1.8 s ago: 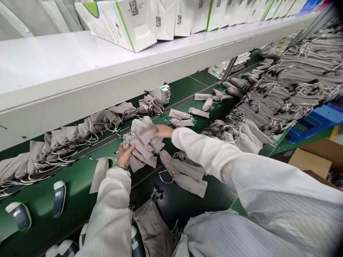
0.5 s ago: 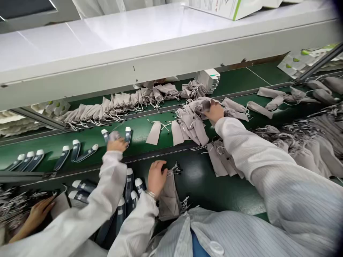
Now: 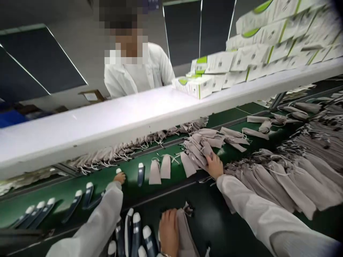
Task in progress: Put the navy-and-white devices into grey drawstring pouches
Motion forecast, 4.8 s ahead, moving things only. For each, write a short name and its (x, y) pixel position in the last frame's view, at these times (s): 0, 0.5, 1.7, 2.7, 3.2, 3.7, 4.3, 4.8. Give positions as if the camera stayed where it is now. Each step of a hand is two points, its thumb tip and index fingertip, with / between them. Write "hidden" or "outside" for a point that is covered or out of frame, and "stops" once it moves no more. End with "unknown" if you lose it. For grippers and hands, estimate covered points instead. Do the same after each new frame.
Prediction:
bunch of grey drawstring pouches: (199, 148) (203, 149) (230, 136) stops
grey drawstring pouch: (185, 236) (185, 236) (185, 254) (201, 174) hidden hidden hidden hidden
navy-and-white device: (140, 174) (140, 174) (140, 174) (140, 174) (177, 166) (194, 158) hidden hidden
left hand: (178, 213)/(179, 210) (169, 201)/(168, 197) (175, 245)/(174, 252) (176, 204)/(175, 197) (180, 210)/(183, 211) (178, 207)/(177, 212) (181, 205)/(178, 206) (180, 212)/(183, 209)
right hand: (209, 165)/(206, 156) (209, 143)/(207, 138) (153, 197)/(153, 194) (215, 156)/(218, 157) (176, 160)/(178, 154) (187, 154)/(192, 151) (189, 197)/(186, 196) (183, 156)/(182, 148)

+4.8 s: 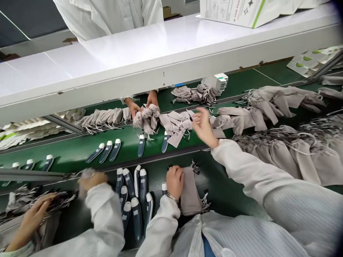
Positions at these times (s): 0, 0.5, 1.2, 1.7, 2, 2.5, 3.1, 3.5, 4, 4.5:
navy-and-white device: (165, 143) (171, 135) hidden hidden hidden hidden hidden hidden hidden hidden
grey drawstring pouch: (190, 191) (190, 191) (190, 187) (209, 113) hidden hidden hidden hidden hidden hidden
navy-and-white device: (141, 145) (141, 145) (141, 145) (141, 145) (155, 143) (178, 141) hidden hidden hidden hidden
grey drawstring pouch: hidden hidden hidden (190, 192) (190, 192) (186, 193) (188, 195) (205, 128) hidden hidden
navy-and-white device: hidden hidden (132, 148) (132, 148) (132, 148) (132, 148) (132, 148) (132, 148) (161, 140) (179, 162)
left hand: (182, 173)/(185, 171) (181, 174)/(183, 175) (186, 171)/(184, 173) (184, 175)/(185, 169) (182, 173)/(184, 172) (180, 175)/(180, 179) (180, 171)/(176, 173) (180, 175)/(183, 170) (181, 174)/(183, 176) (185, 169)/(181, 171)
right hand: (192, 124)/(192, 115) (169, 138)/(172, 131) (191, 165)/(189, 163) (202, 118)/(205, 110) (163, 142)/(161, 139) (177, 135)/(177, 136) (199, 168)/(197, 167) (203, 113)/(205, 106) (157, 138)/(160, 132) (182, 157)/(179, 155)

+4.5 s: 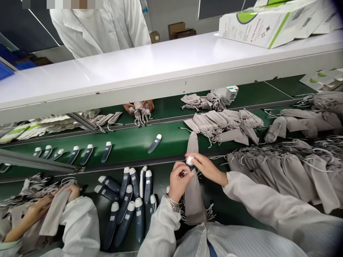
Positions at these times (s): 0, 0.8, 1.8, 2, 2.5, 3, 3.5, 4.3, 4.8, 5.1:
grey drawstring pouch: (193, 194) (204, 136) (204, 136) (204, 136) hidden hidden hidden hidden hidden hidden
navy-and-white device: (155, 143) (163, 142) (201, 177) (190, 184) hidden hidden hidden hidden hidden hidden
grey drawstring pouch: hidden (193, 197) (196, 219) (191, 218) (195, 148) (215, 149) (215, 149) (215, 149) hidden hidden
navy-and-white device: hidden hidden (167, 205) (167, 205) (166, 200) (166, 197) (199, 159) hidden hidden hidden
grey drawstring pouch: hidden hidden hidden hidden (189, 205) (189, 205) (193, 206) (195, 196) (226, 129) (226, 129)
left hand: (193, 172)/(189, 174) (183, 181)/(187, 178) (206, 191)/(200, 190) (196, 186)/(192, 187) (183, 200)/(184, 196) (200, 211)/(203, 208) (182, 187)/(184, 185) (177, 179)/(177, 178) (185, 186)/(186, 182) (191, 161)/(190, 156)
right hand: (192, 160)/(188, 158) (167, 134)/(171, 129) (202, 169)/(196, 166) (199, 184)/(191, 174) (198, 137)/(198, 125) (168, 184)/(168, 180) (207, 148)/(205, 145) (204, 171)/(205, 171) (144, 205)/(143, 191) (145, 176)/(145, 170)

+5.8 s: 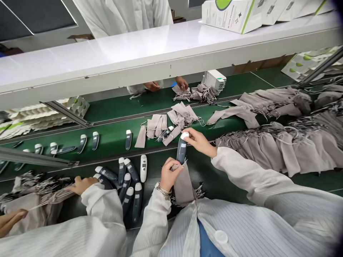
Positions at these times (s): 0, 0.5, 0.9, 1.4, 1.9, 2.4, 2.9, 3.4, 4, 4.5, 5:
grey drawstring pouch: (183, 183) (194, 153) (211, 104) (211, 104) (211, 104) (211, 104) (211, 104) (211, 104) hidden hidden hidden
navy-and-white device: (166, 133) (166, 133) (174, 131) (187, 120) hidden hidden hidden hidden hidden hidden hidden
grey drawstring pouch: hidden (184, 185) (184, 185) (184, 182) (181, 177) (211, 112) (229, 121) stops
navy-and-white device: (128, 139) (128, 139) (128, 139) (128, 139) (128, 139) (128, 139) (159, 127) (175, 154) hidden hidden hidden
grey drawstring pouch: hidden hidden hidden hidden hidden (184, 184) (184, 184) (181, 180) (195, 119) hidden hidden
navy-and-white device: hidden hidden (150, 199) (150, 199) (150, 199) (150, 199) (150, 199) (150, 199) (150, 199) (152, 188) (186, 150)
grey drawstring pouch: hidden hidden hidden hidden hidden hidden hidden hidden (174, 198) (174, 198) (182, 189)
left hand: (183, 166)/(181, 166) (173, 160)/(171, 156) (171, 169)/(175, 166) (177, 165)/(176, 167) (169, 158)/(168, 160) (173, 170)/(176, 165) (173, 167)/(176, 169) (178, 158)/(175, 159) (186, 183)/(192, 178) unknown
right hand: (184, 139)/(182, 136) (208, 131)/(209, 130) (183, 125)/(178, 123) (189, 118)/(189, 115) (192, 153)/(190, 154) (183, 114)/(181, 105) (159, 132)/(160, 128) (180, 156)/(177, 151) (186, 134)/(183, 128) (158, 183)/(154, 179) (189, 142)/(187, 139)

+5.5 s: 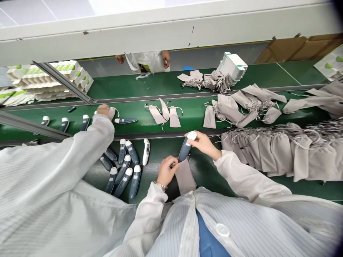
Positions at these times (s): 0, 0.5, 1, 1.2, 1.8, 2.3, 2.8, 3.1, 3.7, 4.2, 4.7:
grey drawstring pouch: (185, 177) (191, 153) (215, 112) (215, 112) (215, 112) hidden hidden hidden hidden hidden hidden
navy-and-white device: (146, 152) (146, 152) (146, 152) (146, 153) (182, 144) hidden hidden hidden hidden hidden hidden
grey drawstring pouch: hidden (180, 178) (180, 178) (180, 178) (182, 172) (204, 129) hidden hidden hidden hidden hidden
navy-and-white device: (125, 121) (125, 121) (125, 121) (125, 121) (125, 121) (125, 121) (149, 120) (160, 117) (202, 142) (187, 142) hidden
grey drawstring pouch: hidden hidden hidden hidden hidden (182, 168) (184, 170) (185, 171) (190, 174) (182, 167) (203, 124)
left hand: (178, 163)/(178, 166) (168, 152)/(167, 151) (174, 163)/(177, 161) (175, 162)/(177, 160) (179, 156)/(177, 158) (174, 161)/(174, 155) (174, 161)/(175, 163) (178, 161)/(175, 166) (186, 157)/(181, 160) (183, 150)/(180, 152) (173, 157)/(173, 151)
right hand: (187, 141)/(185, 137) (209, 137)/(210, 138) (150, 142)/(149, 133) (141, 150)/(142, 142) (182, 143)/(180, 133) (218, 112)/(218, 113) (157, 124)/(152, 120) (164, 124)/(162, 120) (193, 140)/(195, 127) (189, 138)/(180, 137) (217, 108)/(217, 108)

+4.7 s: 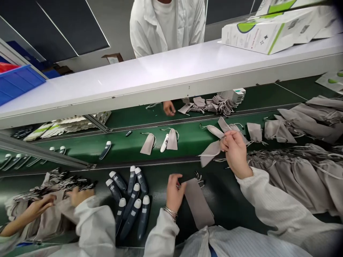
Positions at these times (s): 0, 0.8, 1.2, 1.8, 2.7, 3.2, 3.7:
grey drawstring pouch: (199, 203) (199, 203) (197, 203) (194, 203) (187, 139) (194, 140) (194, 140)
navy-and-white device: (143, 217) (143, 217) (143, 217) (143, 217) (143, 217) (144, 218) (175, 162)
grey drawstring pouch: hidden hidden hidden hidden (200, 205) (197, 204) (193, 204)
left hand: (185, 185)/(184, 179) (188, 191)/(191, 192) (194, 198)/(193, 186) (188, 188)/(185, 189) (188, 193)/(190, 184) unknown
right hand: (222, 136)/(223, 136) (156, 165)/(152, 163) (143, 177)/(138, 172) (182, 169)/(180, 159) (185, 142)/(182, 138) (144, 209)/(144, 203) (180, 152)/(178, 149)

